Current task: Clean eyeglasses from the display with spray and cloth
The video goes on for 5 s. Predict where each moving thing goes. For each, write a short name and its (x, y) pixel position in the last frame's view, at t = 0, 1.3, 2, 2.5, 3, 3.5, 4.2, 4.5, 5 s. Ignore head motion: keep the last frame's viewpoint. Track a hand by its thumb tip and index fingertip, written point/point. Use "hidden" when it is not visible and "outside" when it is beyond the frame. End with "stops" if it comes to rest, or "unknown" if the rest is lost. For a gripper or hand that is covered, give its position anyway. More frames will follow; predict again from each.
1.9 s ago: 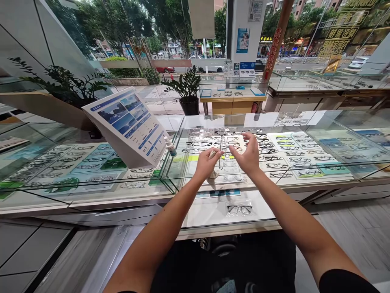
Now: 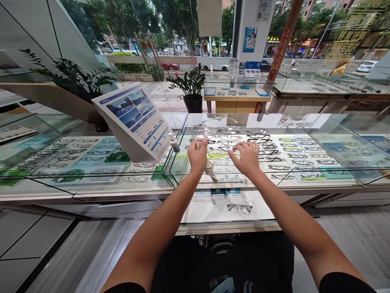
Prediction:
thin metal-framed eyeglasses: (232, 149) (230, 144) (231, 147) (231, 146) (231, 146) (232, 145) (221, 157) (221, 157) (220, 160)
beige cleaning cloth: (208, 167) (198, 161) (202, 164) (194, 161) stops
small white spray bottle: (174, 144) (174, 144) (174, 144) (175, 143) (175, 143) (191, 143) (209, 149) stops
left hand: (208, 137)/(207, 143) (195, 136)/(203, 138) (206, 157)/(209, 156) (184, 138)/(169, 131) (181, 145)/(177, 140) (185, 129)/(194, 139) (210, 138)/(215, 148) stops
right hand: (228, 150)/(232, 152) (227, 150)/(227, 142) (227, 151)/(227, 143) (227, 151)/(227, 143) (227, 152)/(227, 143) (228, 152)/(225, 144) (221, 161)/(217, 159) (221, 162)/(216, 160) (221, 164)/(215, 163)

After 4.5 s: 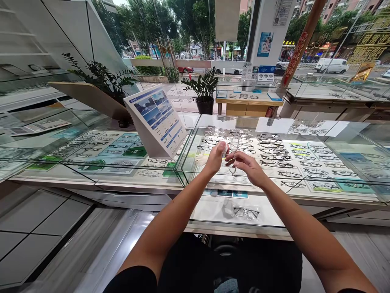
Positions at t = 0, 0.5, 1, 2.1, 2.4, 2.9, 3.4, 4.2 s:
small white spray bottle: (224, 150) (224, 149) (223, 151) (227, 153) (221, 148) (218, 144) (188, 137) (188, 139)
left hand: (225, 140)/(227, 152) (226, 140)/(226, 151) (219, 137)/(228, 151) (235, 150)/(230, 154) (227, 143)/(225, 150) (222, 140)/(219, 145) (193, 139)/(191, 136) (193, 144)/(187, 137)
right hand: (233, 162)/(228, 160) (233, 164)/(226, 163) (234, 163)/(228, 161) (240, 155)/(235, 151) (233, 164)/(228, 161) (232, 165)/(227, 163) stops

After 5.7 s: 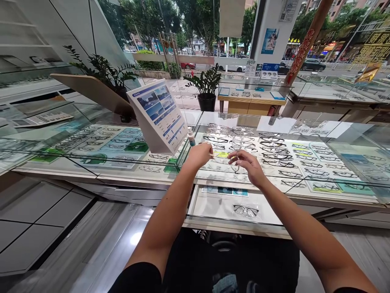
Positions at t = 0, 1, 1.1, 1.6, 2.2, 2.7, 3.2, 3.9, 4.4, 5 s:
beige cleaning cloth: (210, 156) (221, 157) (221, 157) (228, 160) (230, 162) (231, 160) (229, 159) (230, 157) (227, 157) (224, 156)
left hand: (210, 156)/(211, 155) (230, 139)/(226, 142) (231, 139)/(228, 144) (235, 143)/(234, 152) (240, 147)/(237, 153) (237, 144)/(231, 149) (233, 143)/(234, 148) (230, 139)/(227, 145) (226, 135)/(222, 142) (220, 132)/(218, 139)
right hand: (235, 161)/(231, 159) (242, 156)/(236, 152) (242, 155)/(236, 151) (247, 151)/(240, 146) (242, 152)/(236, 148) (243, 152)/(238, 149) (246, 152)/(241, 146) (247, 153)/(241, 147) (246, 154)/(239, 150) (244, 155)/(236, 153)

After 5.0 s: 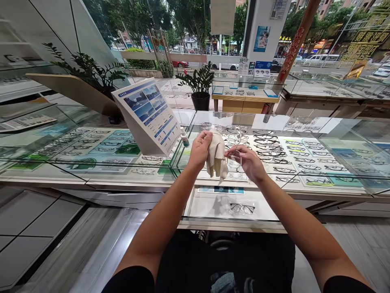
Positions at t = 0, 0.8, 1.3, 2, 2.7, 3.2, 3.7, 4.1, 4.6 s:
thin metal-framed eyeglasses: (236, 154) (242, 150) (241, 149) (235, 145) stops
beige cleaning cloth: (216, 155) (216, 150) (218, 155) (229, 159) (229, 163) (230, 164) (230, 169) (231, 164) (233, 162)
left hand: (213, 131)/(211, 138) (214, 132)/(209, 137) (216, 133)/(213, 138) (227, 140)/(221, 146) (234, 146)/(227, 150) (235, 146)/(230, 152) (236, 150)/(232, 151) (237, 151)/(237, 152) (239, 160)/(239, 157)
right hand: (237, 154)/(229, 152) (246, 147)/(238, 146) (246, 146)/(239, 145) (240, 146)/(233, 143) (239, 147)/(232, 144) (239, 146)/(233, 143) (238, 148)/(232, 143) (239, 148)/(233, 144) (241, 145)/(233, 146)

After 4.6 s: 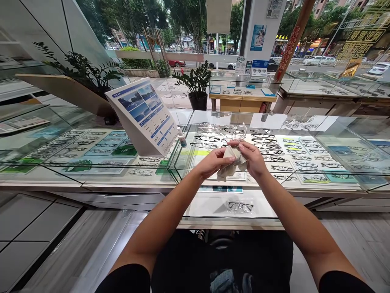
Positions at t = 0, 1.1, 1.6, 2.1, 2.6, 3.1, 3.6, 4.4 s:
thin metal-framed eyeglasses: (235, 146) (234, 146) (234, 146) (230, 146) (236, 152) (234, 157) (248, 127) (252, 106)
beige cleaning cloth: (231, 162) (232, 161) (232, 162) (228, 164) (232, 168) (229, 174) (236, 152) (243, 148)
left hand: (236, 159)/(236, 157) (237, 162)/(239, 151) (240, 161)/(238, 153) (235, 149)/(233, 151) (237, 160)/(236, 161) (239, 166)/(235, 164) (248, 146)/(247, 141) (257, 111)/(254, 123)
right hand: (238, 145)/(231, 145) (238, 144)/(231, 146) (237, 144)/(232, 146) (235, 146)/(225, 145) (241, 148)/(233, 151) (237, 161)/(228, 158) (252, 129)/(242, 132) (263, 106)/(242, 105)

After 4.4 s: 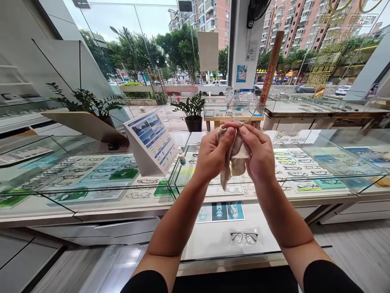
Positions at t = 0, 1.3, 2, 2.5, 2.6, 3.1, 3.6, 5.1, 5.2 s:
thin metal-framed eyeglasses: (234, 127) (239, 124) (238, 125) (219, 137) (219, 138) (224, 142) (221, 144) (239, 132) (238, 132)
beige cleaning cloth: (232, 155) (236, 149) (231, 151) (216, 143) (215, 142) (213, 145) (214, 140) (188, 150) (187, 150)
left hand: (236, 130)/(239, 138) (250, 144)/(242, 130) (231, 127)/(232, 138) (204, 116)/(215, 125) (205, 116)/(216, 126) (222, 134)/(220, 130) (221, 124)/(216, 132) (189, 113)/(188, 136) (197, 117)/(191, 137)
right hand: (240, 127)/(228, 127) (244, 122)/(234, 127) (242, 121)/(233, 125) (221, 133)/(217, 141) (219, 135)/(216, 144) (222, 136)/(220, 144) (219, 141)/(216, 147) (241, 128)/(238, 136) (240, 129)/(238, 137)

